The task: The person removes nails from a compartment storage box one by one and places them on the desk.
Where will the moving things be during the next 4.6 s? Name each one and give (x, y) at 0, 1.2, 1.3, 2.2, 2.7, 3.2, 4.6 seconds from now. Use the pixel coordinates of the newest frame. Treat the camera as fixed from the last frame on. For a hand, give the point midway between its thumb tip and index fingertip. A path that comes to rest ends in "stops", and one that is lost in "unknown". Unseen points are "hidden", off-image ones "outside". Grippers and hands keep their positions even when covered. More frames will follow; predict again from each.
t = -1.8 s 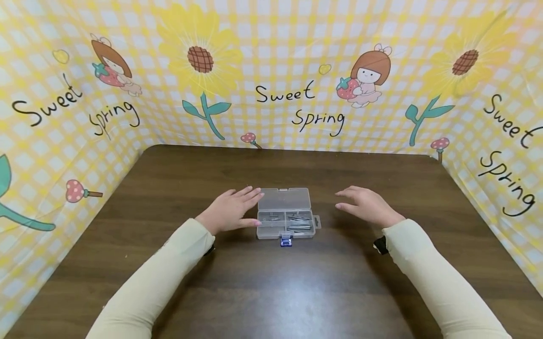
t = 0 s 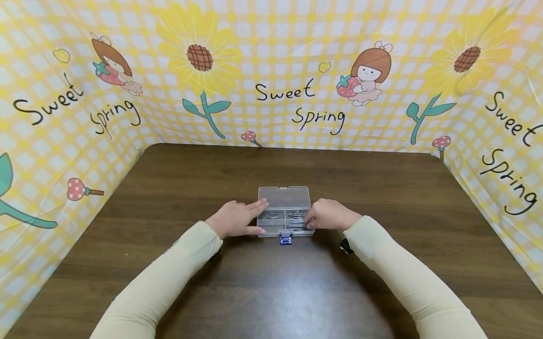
silver metal nail: hidden hidden hidden hidden (301, 216) (316, 209) (336, 208)
right hand: (297, 226) (300, 225) (301, 223) (301, 222) (301, 217) (313, 209) (335, 209)

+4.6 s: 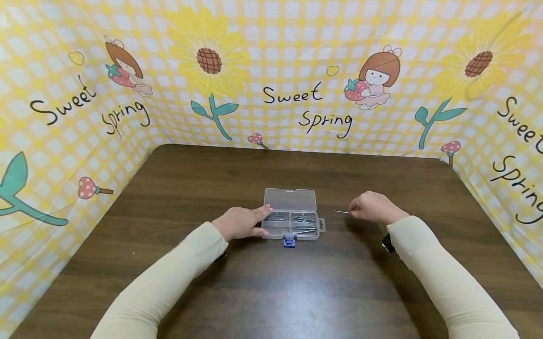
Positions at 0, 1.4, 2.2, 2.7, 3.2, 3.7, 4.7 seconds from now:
right hand: (341, 213) (340, 219) (335, 210) (325, 208) (316, 211) (306, 221) (304, 230)

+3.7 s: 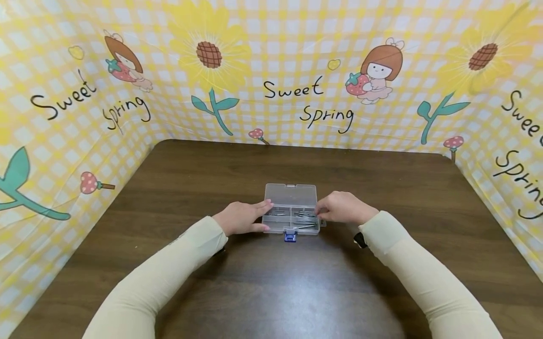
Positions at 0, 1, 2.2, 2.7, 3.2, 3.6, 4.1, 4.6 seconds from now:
silver metal nail: hidden hidden hidden hidden hidden (309, 217) (318, 218) (334, 214)
right hand: (307, 216) (305, 226) (307, 223) (308, 223) (308, 219) (310, 217) (318, 217) (334, 215)

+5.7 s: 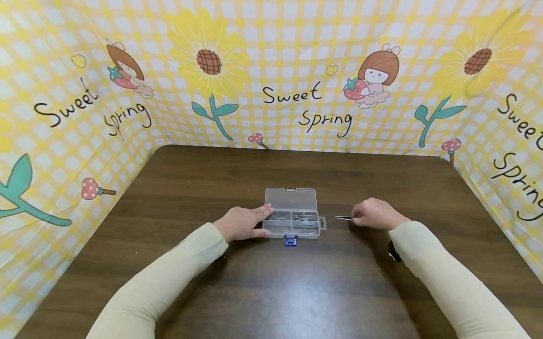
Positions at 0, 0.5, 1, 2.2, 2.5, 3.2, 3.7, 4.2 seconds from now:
right hand: (343, 219) (343, 222) (343, 222) (336, 219) (330, 219) (314, 220) (302, 222) (301, 226)

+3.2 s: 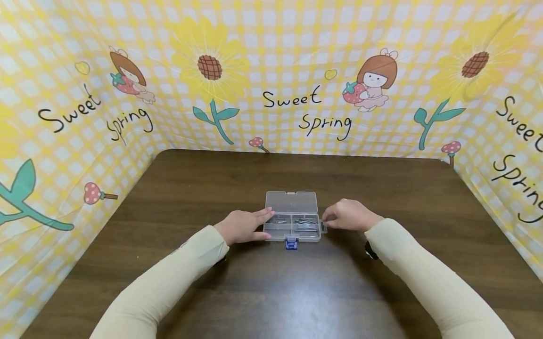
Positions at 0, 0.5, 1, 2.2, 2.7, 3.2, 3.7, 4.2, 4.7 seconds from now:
right hand: (315, 223) (303, 225) (301, 229) (300, 233) (303, 231) (301, 230) (302, 229) (303, 226) (313, 224)

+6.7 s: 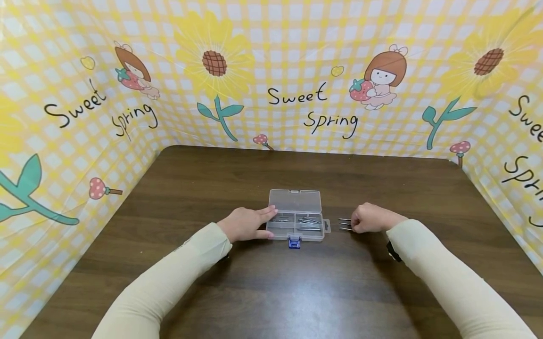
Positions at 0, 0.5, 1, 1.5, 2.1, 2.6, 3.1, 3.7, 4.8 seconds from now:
right hand: (346, 228) (345, 230) (344, 229) (337, 227) (316, 223) (303, 231) stops

